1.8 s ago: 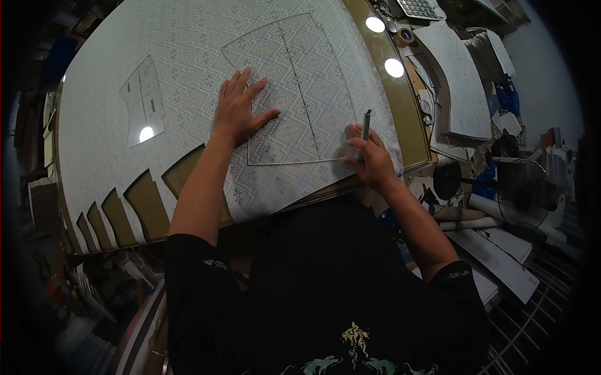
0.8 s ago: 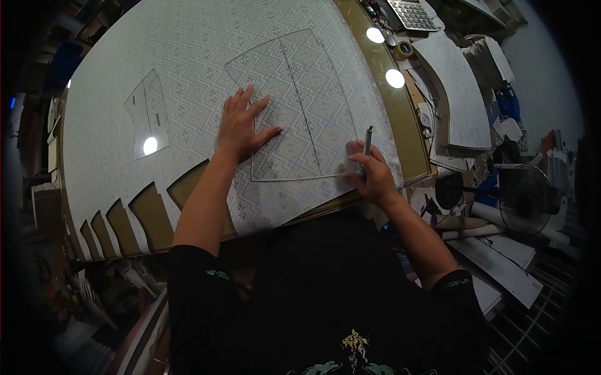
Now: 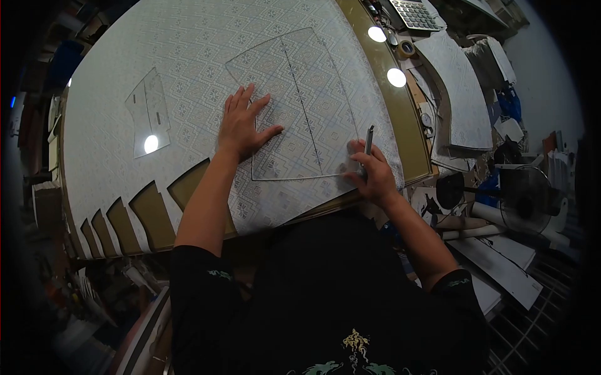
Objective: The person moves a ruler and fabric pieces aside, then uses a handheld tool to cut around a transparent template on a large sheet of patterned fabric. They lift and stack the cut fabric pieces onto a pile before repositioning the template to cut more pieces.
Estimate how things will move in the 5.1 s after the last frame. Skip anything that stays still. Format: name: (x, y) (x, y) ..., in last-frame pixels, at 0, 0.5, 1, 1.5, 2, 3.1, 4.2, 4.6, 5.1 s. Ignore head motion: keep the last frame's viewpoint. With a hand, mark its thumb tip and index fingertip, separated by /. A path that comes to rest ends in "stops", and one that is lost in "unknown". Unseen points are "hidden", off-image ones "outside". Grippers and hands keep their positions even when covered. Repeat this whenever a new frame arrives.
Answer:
grey-handled cutting knife: (368, 146) (368, 146) (367, 146) (368, 145) (368, 147) (368, 146) (366, 145) (366, 145) (390, 175)
right hand: (348, 175)/(355, 157) (348, 174)/(354, 157) (348, 175)/(354, 157) (348, 174)/(354, 158) (348, 175)/(354, 158) (347, 175)/(355, 158) (348, 176)/(353, 158) (351, 176)/(357, 159) (382, 192)/(382, 179)

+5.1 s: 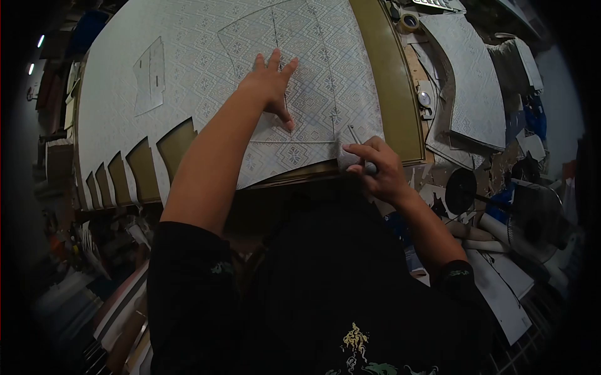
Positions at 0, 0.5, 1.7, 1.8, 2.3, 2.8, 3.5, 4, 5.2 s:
grey-handled cutting knife: (361, 148) (355, 147) (344, 141) (321, 142) (284, 145) (248, 163) (359, 162) (353, 158) (343, 156)
right hand: (350, 166)/(350, 151) (352, 150)/(352, 141) (339, 147)/(336, 141) (315, 150)/(312, 143) (280, 150)/(277, 141) (250, 170)/(242, 162) (356, 164)/(358, 155) (346, 157)/(352, 150) (337, 151)/(344, 148)

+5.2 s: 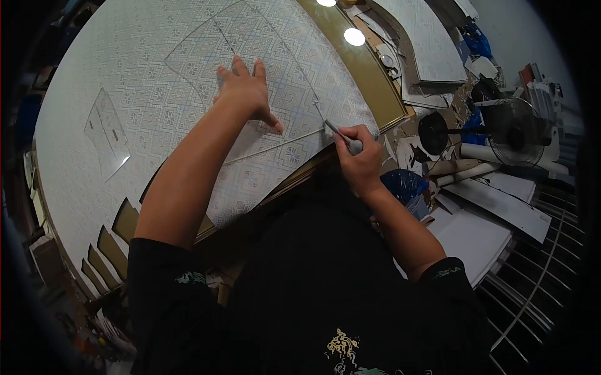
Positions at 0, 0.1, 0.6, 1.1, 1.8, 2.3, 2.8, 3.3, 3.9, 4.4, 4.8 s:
grey-handled cutting knife: (343, 136) (337, 124) (339, 117) (347, 94) (341, 87) (334, 88) (339, 91) (344, 98) (335, 98) (327, 79) (291, 30)
right hand: (335, 133)/(341, 129) (331, 126)/(336, 121) (333, 119)/(337, 112) (342, 101)/(341, 93) (340, 96)/(334, 90) (336, 94)/(332, 90) (339, 98)/(335, 91) (337, 97)/(340, 94) (329, 97)/(334, 95) (320, 80)/(325, 77) (283, 33)/(290, 28)

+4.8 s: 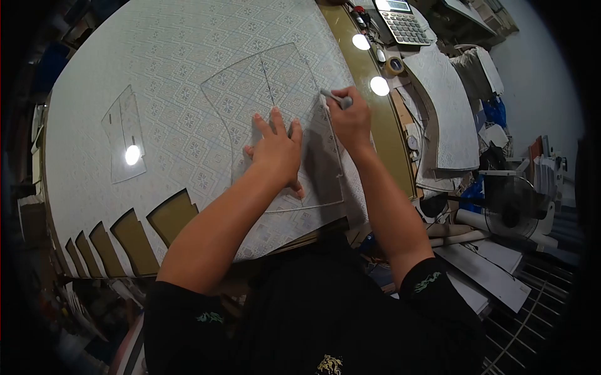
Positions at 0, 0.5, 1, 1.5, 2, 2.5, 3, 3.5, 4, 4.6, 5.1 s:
grey-handled cutting knife: (336, 97) (321, 63) (321, 47) (323, 61) (308, 44) (309, 38) (285, 30) (208, 68) (199, 67) (186, 79) (207, 121)
left hand: (299, 195)/(293, 121) (298, 195)/(291, 122) (299, 191)/(293, 123) (300, 193)/(294, 123) (297, 193)/(294, 124) (295, 194)/(292, 125) (296, 192)/(291, 125) (295, 190)/(291, 127) (292, 172)/(293, 127) (289, 149)/(291, 123) (293, 146)/(292, 124)
right hand: (327, 99)/(336, 95) (316, 63)/(320, 61) (318, 55)/(317, 50) (320, 61)/(319, 55) (302, 45)/(308, 43) (303, 43)/(306, 38) (283, 38)/(278, 33) (211, 74)/(205, 71) (202, 72)/(194, 72) (204, 66)/(198, 70) (218, 122)/(212, 124)

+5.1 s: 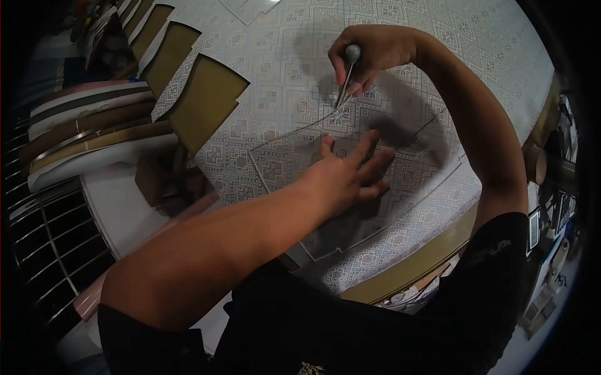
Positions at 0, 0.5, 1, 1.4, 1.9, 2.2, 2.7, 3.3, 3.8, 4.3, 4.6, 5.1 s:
large transparent template: (374, 159) (374, 159) (374, 159) (374, 159) (374, 159) (374, 159) (374, 159) (472, 68) (499, 41) stops
grey-handled cutting knife: (347, 75) (315, 107) (269, 105) (455, 228) (323, 291) (289, 281) (330, 250) (475, 137) (402, 191) (317, 221) (292, 214) (274, 245)
cut patterned fabric panel: hidden hidden hidden (355, 163) (355, 163) (355, 163) (355, 163) (355, 163) (355, 163) (355, 163) (335, 148) (316, 176)
left hand: (359, 192)/(385, 180) (356, 191)/(380, 184) (345, 195)/(374, 189) (311, 250)/(321, 240) (236, 241)/(249, 237) (250, 186)/(260, 160) (259, 178)/(268, 144) (259, 173)/(272, 144) (257, 167)/(270, 142) (248, 160)/(258, 142) (242, 159)/(249, 140) (249, 141)/(262, 130)
right hand: (351, 90)/(346, 83) (315, 124)/(306, 114) (267, 117)/(256, 106) (451, 231)/(458, 215) (320, 288)/(332, 286) (278, 274)/(284, 269) (284, 238)/(310, 241) (423, 125)/(462, 122) (359, 183)/(385, 176) (282, 229)/(299, 215) (279, 226)/(278, 211) (262, 247)/(262, 244)

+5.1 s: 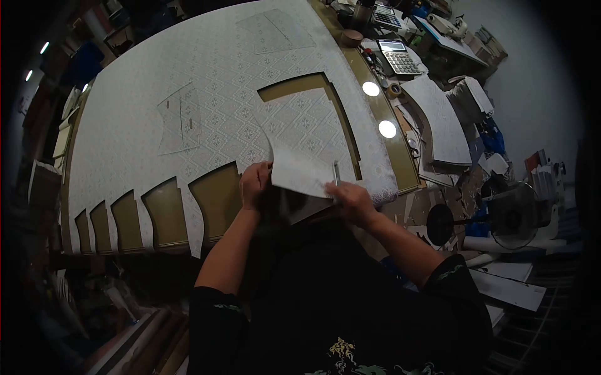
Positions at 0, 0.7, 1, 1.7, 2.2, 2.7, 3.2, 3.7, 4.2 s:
grey-handled cutting knife: (336, 180) (369, 166) (370, 164) (482, 126) (469, 128) (469, 133) (472, 131) (415, 147) (300, 231)
cut patterned fabric panel: (305, 142) (311, 180) (321, 181) (446, 119) (439, 124) stops
left hand: (267, 165)/(265, 159) (290, 197)/(282, 193) (311, 201)/(304, 188) (445, 132)/(435, 113) (439, 142)/(428, 126) (443, 169)/(437, 135) (443, 167)/(439, 136) (387, 226)/(377, 219) (282, 333)/(275, 332)
right hand: (337, 197)/(333, 186) (352, 175)/(361, 162) (356, 176)/(364, 161) (473, 126)/(479, 119) (463, 129)/(467, 122) (464, 133)/(470, 128) (465, 132)/(468, 126) (407, 158)/(407, 151) (305, 251)/(296, 246)

